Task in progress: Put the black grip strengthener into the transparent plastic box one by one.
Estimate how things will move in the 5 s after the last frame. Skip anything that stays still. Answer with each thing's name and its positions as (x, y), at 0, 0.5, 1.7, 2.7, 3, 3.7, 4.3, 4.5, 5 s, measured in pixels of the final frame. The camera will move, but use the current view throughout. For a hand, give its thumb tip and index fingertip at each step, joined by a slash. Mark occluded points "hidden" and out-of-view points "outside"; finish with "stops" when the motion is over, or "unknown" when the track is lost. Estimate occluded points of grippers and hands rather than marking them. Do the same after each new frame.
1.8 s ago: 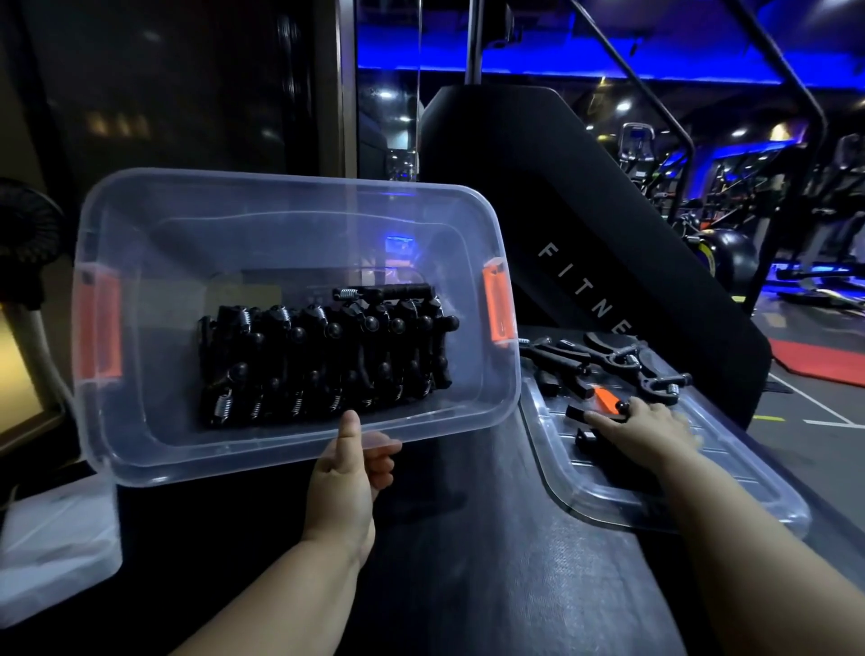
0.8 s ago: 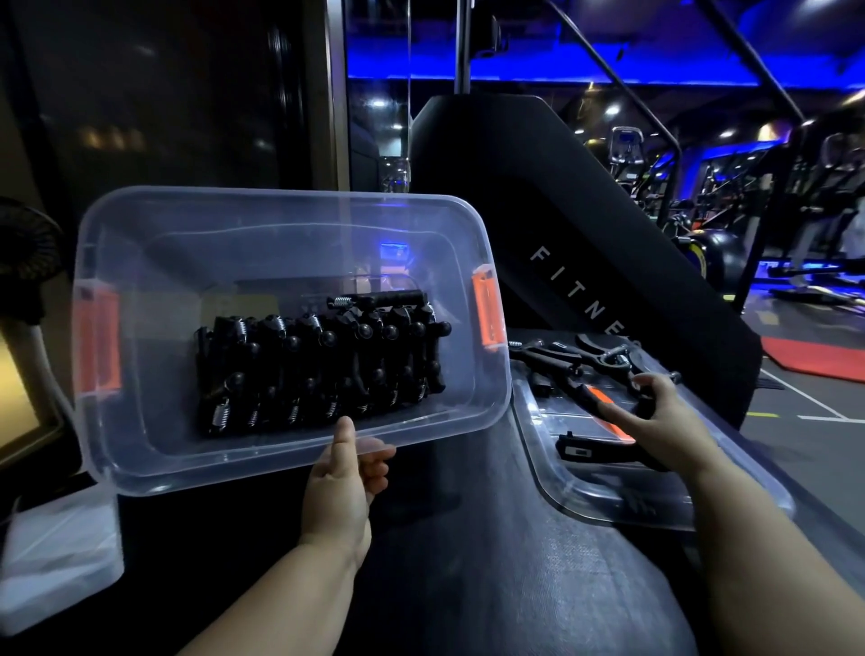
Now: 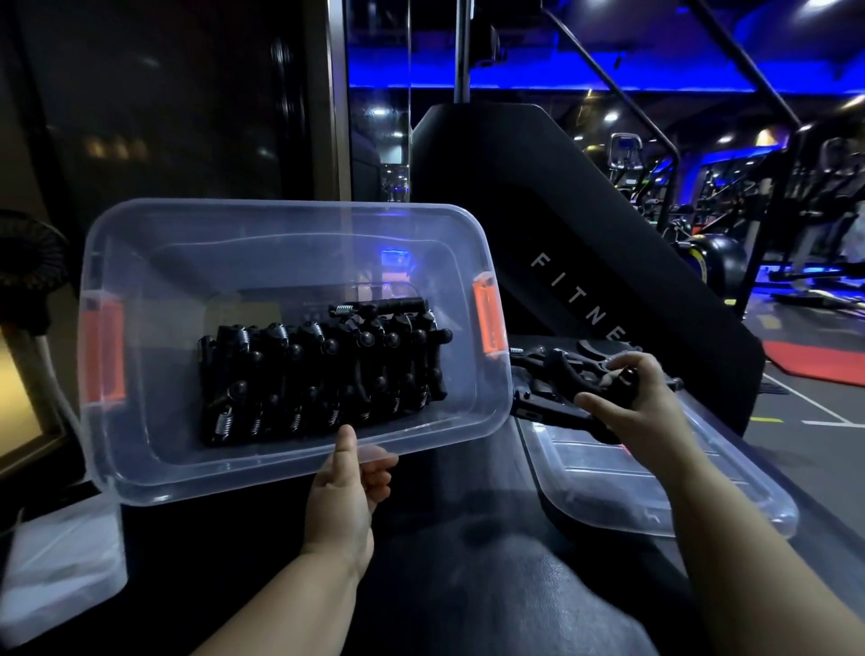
transparent plastic box with orange latches: (297, 348) (298, 345) (314, 344) (316, 339) (311, 338) (303, 340) (299, 341) (301, 341) (310, 335)
black grip strengthener: (584, 395) (560, 354) (260, 306) (255, 318) stops
left hand: (347, 426)/(384, 449) (331, 426)/(376, 448) (216, 452)/(273, 470) (215, 460)/(273, 474) (215, 457)/(261, 472) (236, 449)/(248, 474) (232, 450)/(244, 478) (231, 449)/(243, 474) (230, 449)/(254, 476)
right hand: (577, 401)/(605, 371) (568, 359)/(608, 348) (264, 312)/(251, 280) (260, 326)/(277, 278) (341, 314)/(351, 289) (534, 345)/(539, 341) (546, 421)/(567, 405) (544, 408)/(569, 388) (531, 384)/(552, 359)

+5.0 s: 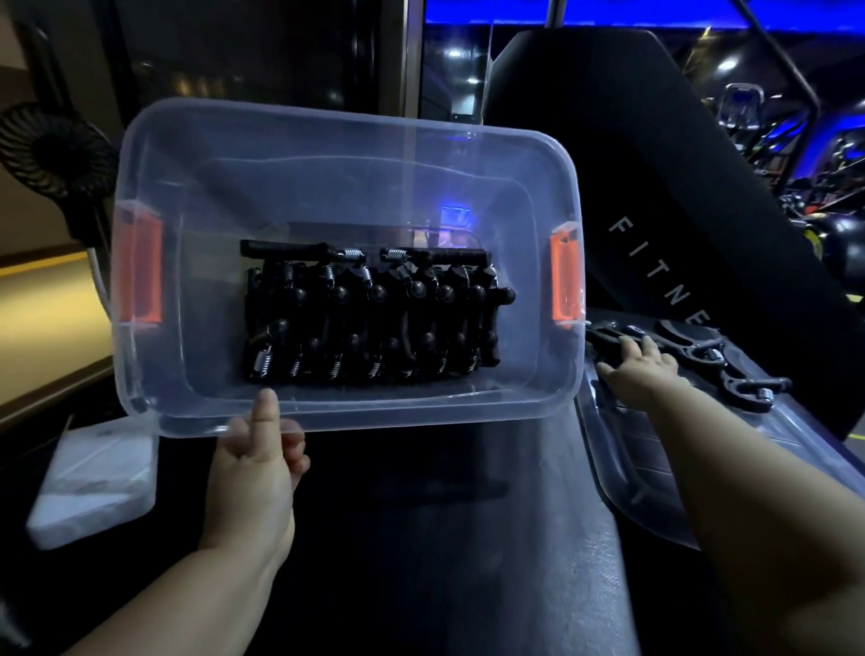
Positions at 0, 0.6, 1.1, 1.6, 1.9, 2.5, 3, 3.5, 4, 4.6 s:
black grip strengthener: (615, 344) (632, 354) (659, 408) (667, 422) (656, 408) (683, 398) (712, 381) (561, 315) (433, 248) (406, 211)
left hand: (259, 390)/(282, 422) (265, 390)/(289, 426) (268, 389)/(287, 423) (268, 390)/(290, 418) (267, 390)/(289, 427) (268, 391)/(291, 428) (268, 393)/(286, 427) (270, 395)/(288, 421) (271, 400)/(280, 421) (271, 402)/(279, 422)
right hand: (598, 363)/(627, 337) (606, 385)/(640, 357) (654, 460)/(672, 414) (647, 439)/(683, 420) (648, 400)/(675, 401) (658, 416)/(717, 381) (665, 417)/(763, 345) (532, 330)/(615, 275) (460, 225)/(490, 229) (427, 224)/(440, 211)

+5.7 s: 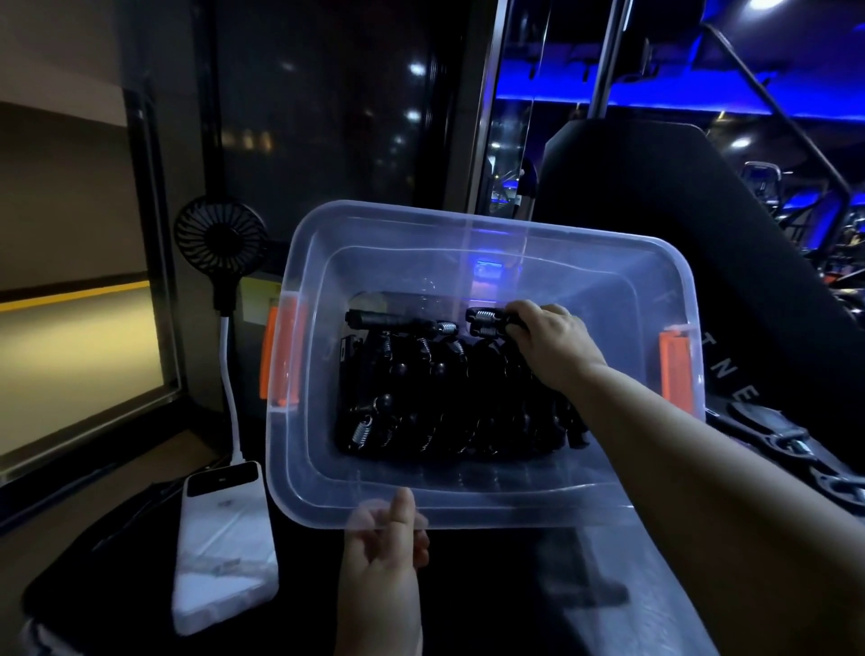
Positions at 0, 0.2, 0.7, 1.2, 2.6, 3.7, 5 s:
black grip strengthener: hidden hidden hidden hidden (777, 540) (805, 558) (795, 557)
right hand: (511, 322)/(512, 310) (512, 319)/(505, 307) (509, 324)/(504, 309) (508, 325)/(508, 311) (755, 507)/(778, 494) (777, 503)/(767, 501) (765, 510)/(766, 507)

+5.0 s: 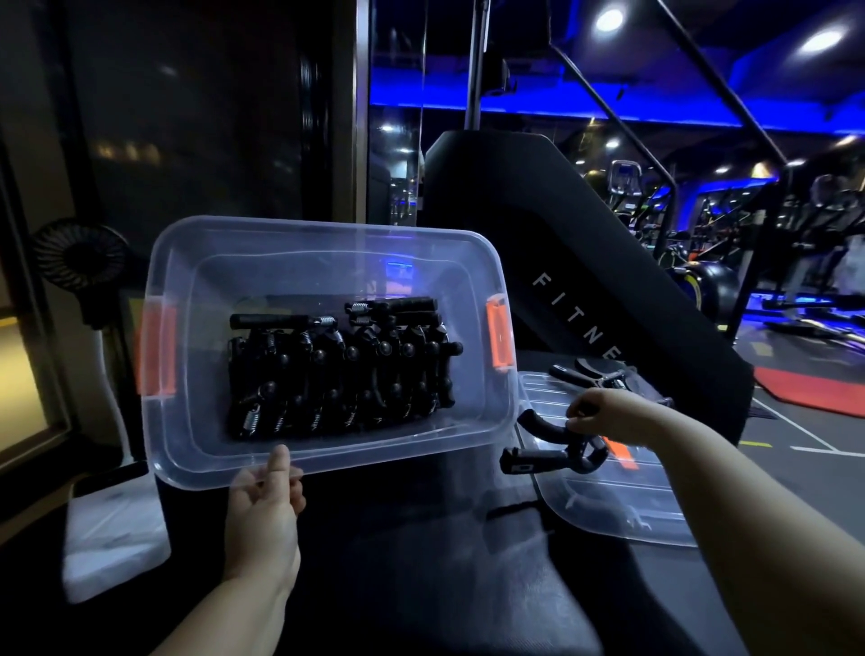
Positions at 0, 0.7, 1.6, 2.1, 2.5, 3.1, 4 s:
black grip strengthener: (561, 444) (570, 440) (415, 406) (402, 405) (310, 322) (285, 295) (280, 305)
left hand: (277, 443)/(281, 459) (276, 443)/(285, 460) (277, 449)/(281, 463) (279, 451)/(269, 466) (241, 454)/(255, 461) (243, 462)/(263, 457) (247, 464)/(275, 470)
right hand: (567, 424)/(570, 422) (581, 435)/(582, 421) (413, 394)/(414, 376) (409, 402)/(399, 381) (346, 335)/(345, 317) (300, 302)/(300, 289) (291, 306)/(290, 305)

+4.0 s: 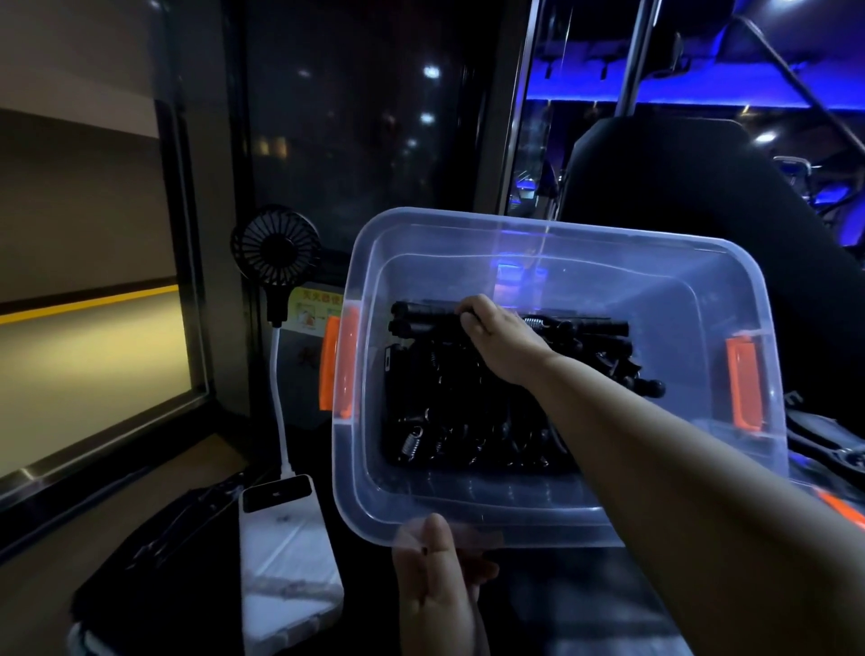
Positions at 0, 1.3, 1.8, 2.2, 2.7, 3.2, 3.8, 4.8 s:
transparent plastic box with orange latches: (554, 381) (554, 378) (538, 379) (541, 379) (530, 381) stops
transparent box lid with orange handle: (831, 507) (831, 507) (831, 507) (831, 507) outside outside outside outside
black and gray grip strengthener: (824, 440) (824, 440) (824, 440) (824, 440) (824, 440) (824, 440) (824, 440) (842, 480)
left hand: (427, 514)/(458, 528) (427, 508)/(449, 516) (426, 503)/(447, 513) (474, 505)/(456, 528) (471, 501)/(457, 532) (468, 501)/(452, 530) (472, 502)/(449, 526) (466, 498)/(467, 535)
right hand: (463, 316)/(457, 315) (583, 371)/(576, 341) (827, 430)/(774, 409) (803, 498)/(798, 474) (793, 537)/(792, 524) (785, 584)/(794, 549) (785, 611)/(792, 579) (848, 522)/outside

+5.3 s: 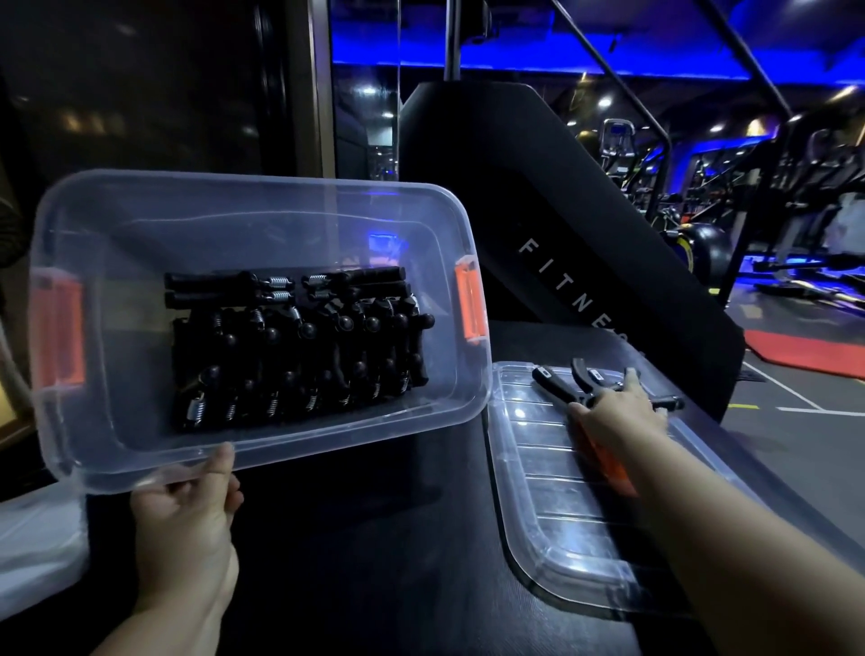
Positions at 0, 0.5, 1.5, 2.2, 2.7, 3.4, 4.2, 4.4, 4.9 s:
black and gray grip strengthener: (578, 388) (555, 419) (563, 448) (541, 423) (451, 357) (340, 259) (340, 265) stops
left hand: (214, 442)/(190, 466) (216, 442)/(186, 472) (219, 443)/(194, 472) (219, 441)/(196, 471) (220, 446)/(188, 467) (221, 453)/(204, 460) (229, 452)/(196, 463) (222, 448)/(194, 462) (228, 456)/(190, 467)
right hand: (567, 402)/(589, 404) (535, 451)/(572, 448) (552, 470)/(564, 428) (533, 448)/(528, 420) (446, 382)/(441, 356) (312, 276)/(329, 253) (305, 270)/(320, 262) (306, 261)/(326, 266) (324, 266)/(346, 261)

